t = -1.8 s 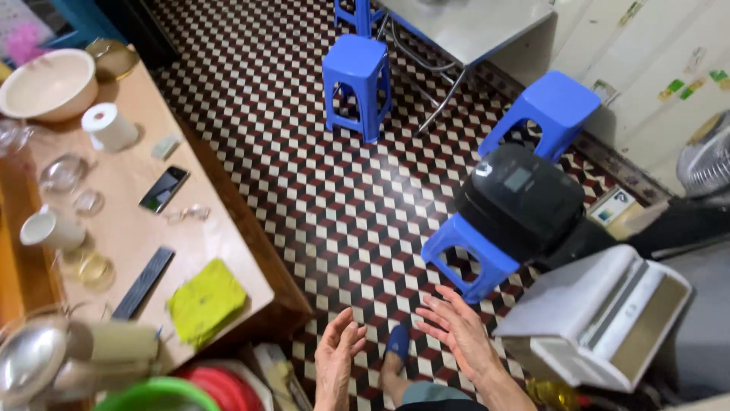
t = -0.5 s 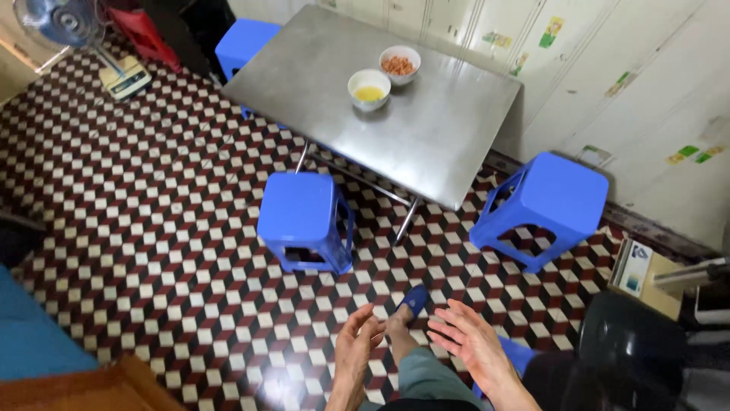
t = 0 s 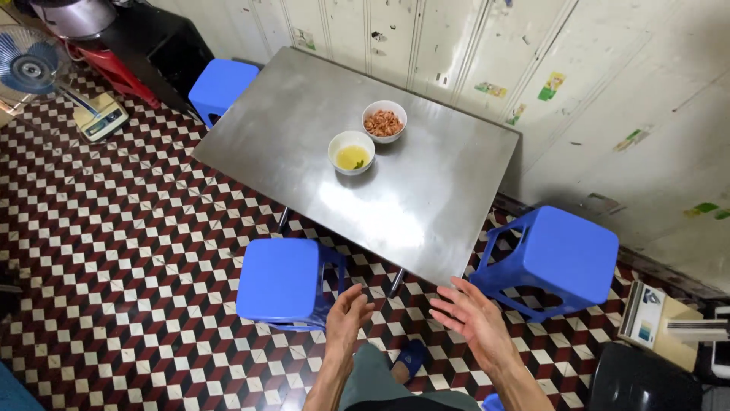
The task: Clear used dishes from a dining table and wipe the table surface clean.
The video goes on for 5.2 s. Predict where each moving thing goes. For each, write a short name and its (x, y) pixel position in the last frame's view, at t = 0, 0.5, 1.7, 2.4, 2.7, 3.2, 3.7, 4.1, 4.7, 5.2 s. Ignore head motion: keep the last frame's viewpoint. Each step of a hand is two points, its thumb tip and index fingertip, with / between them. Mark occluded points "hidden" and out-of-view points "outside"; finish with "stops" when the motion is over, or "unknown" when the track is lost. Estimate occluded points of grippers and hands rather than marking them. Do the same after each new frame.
white bowl of yellow broth: (351, 153) (351, 153) (372, 146) (406, 140) (418, 149) (442, 175) (443, 224) (419, 349) outside outside
white bowl of shrimp: (384, 121) (384, 121) (384, 121) (384, 121) (384, 121) (386, 121) (387, 153) (408, 226) (457, 407) outside
left hand: (362, 297)/(360, 287) (351, 197)/(346, 200) (356, 156)/(356, 158) (381, 134)/(382, 147) (373, 134)/(366, 142) (384, 133)/(387, 134) (377, 164)/(378, 162) (383, 231)/(390, 225) (429, 390)/(438, 384) outside
right hand: (457, 289)/(455, 279) (417, 201)/(423, 209) (390, 154)/(396, 163) (410, 153)/(418, 154) (421, 162)/(432, 166) (441, 190)/(449, 198) (436, 244)/(442, 249) (399, 375)/(407, 375) outside outside

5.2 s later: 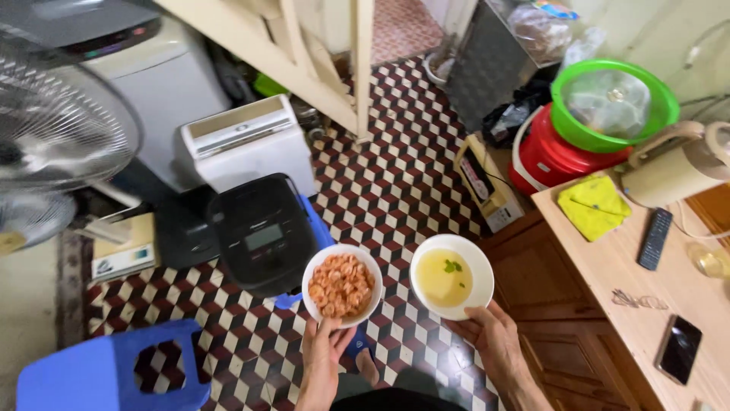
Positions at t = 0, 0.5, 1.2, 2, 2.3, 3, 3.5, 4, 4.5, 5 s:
white bowl of yellow broth: (452, 276) (491, 175) (518, 55) outside outside outside outside outside outside outside
white bowl of shrimp: (342, 285) (401, 161) (441, 51) outside outside outside outside outside outside outside
left hand: (335, 316)/(329, 308) (387, 190)/(377, 188) (432, 72)/(423, 84) outside outside outside outside outside outside outside
right hand: (471, 311)/(463, 293) (504, 199)/(501, 191) (532, 67)/(527, 68) outside outside outside outside outside outside outside

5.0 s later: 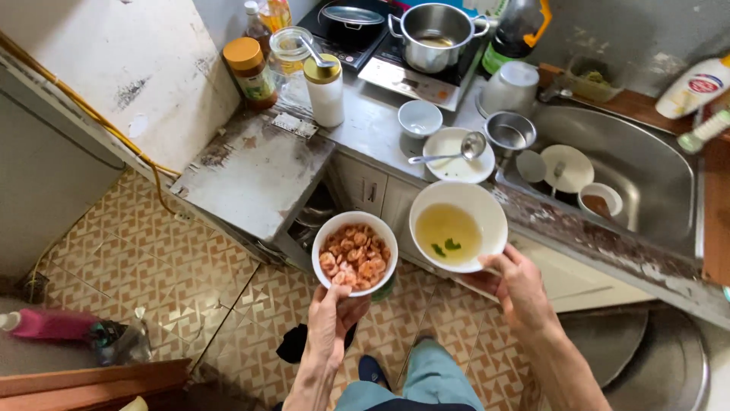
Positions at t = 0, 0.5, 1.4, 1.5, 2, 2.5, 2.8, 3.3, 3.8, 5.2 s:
white bowl of yellow broth: (459, 225) (408, 94) (418, 67) (418, 66) (422, 69) (464, 64) (474, 64) (462, 54) (449, 44) (442, 45)
white bowl of shrimp: (355, 253) (364, 154) (366, 98) stops
steel two-handled pot: (437, 35) (437, 35) (437, 35) (437, 35) (437, 35) (437, 35) (428, 39) (407, 11) outside outside
left hand: (344, 287)/(343, 275) (358, 172)/(354, 170) (366, 107)/(362, 112) (366, 107)/(360, 113) (365, 98)/(362, 113) (409, 43)/(402, 59) (411, 44)/(408, 54) (394, 24)/(390, 36) (392, 6)/(383, 26) (461, 239)/(464, 244)
right hand: (485, 256)/(478, 240) (435, 97)/(427, 94) (441, 60)/(434, 64) (441, 59)/(434, 63) (447, 62)/(438, 66) (487, 60)/(479, 65) (497, 60)/(490, 65) (481, 52)/(476, 55) (468, 44)/(461, 47) (549, 237)/(534, 237)

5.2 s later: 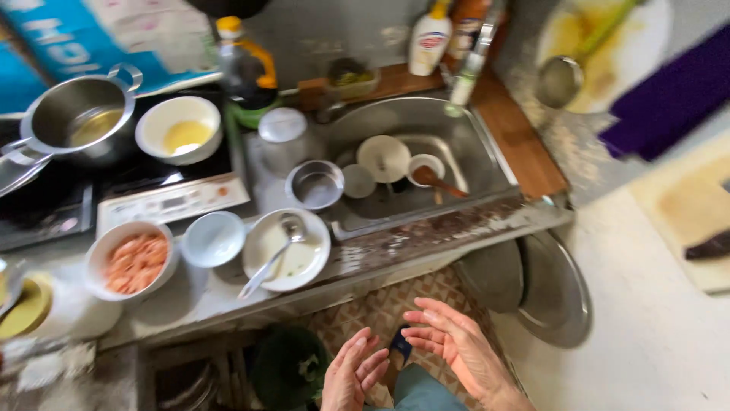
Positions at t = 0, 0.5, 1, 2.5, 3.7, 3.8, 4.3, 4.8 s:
purple cloth: (675, 97) (675, 97) (682, 85) outside outside outside hidden hidden
left hand: (360, 341)/(366, 332) (558, 229)/(556, 230) outside/(707, 51) outside unknown
right hand: (433, 313)/(419, 303) (574, 295)/(565, 266) (660, 263)/(658, 244) outside unknown

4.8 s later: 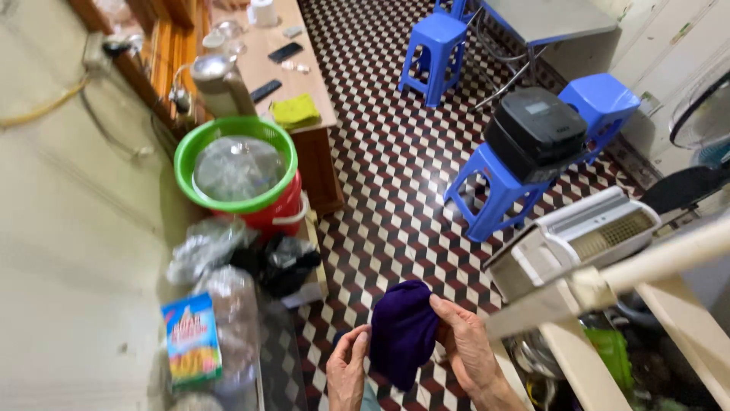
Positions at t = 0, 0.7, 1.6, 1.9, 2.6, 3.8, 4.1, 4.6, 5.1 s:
purple cloth: (404, 331) (398, 147) (391, 11) outside outside outside outside outside outside
left hand: (363, 334)/(367, 326) (386, 144)/(386, 136) outside/(384, 9) outside outside outside outside outside outside
right hand: (436, 301)/(424, 302) (424, 136)/(413, 140) (389, 12)/(394, 19) outside outside outside outside outside outside

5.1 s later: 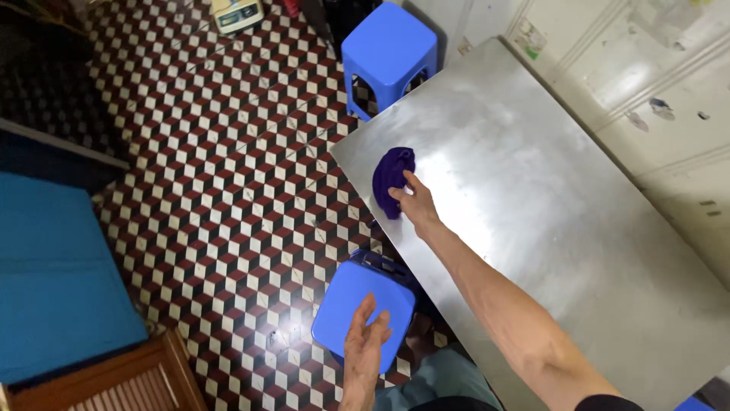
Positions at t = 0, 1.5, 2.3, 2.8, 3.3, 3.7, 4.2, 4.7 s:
purple cloth: (392, 180) hidden hidden hidden hidden hidden hidden outside
left hand: (383, 314)/(370, 298) outside outside outside outside outside outside outside
right hand: (392, 192)/(405, 173) outside outside outside outside outside outside outside

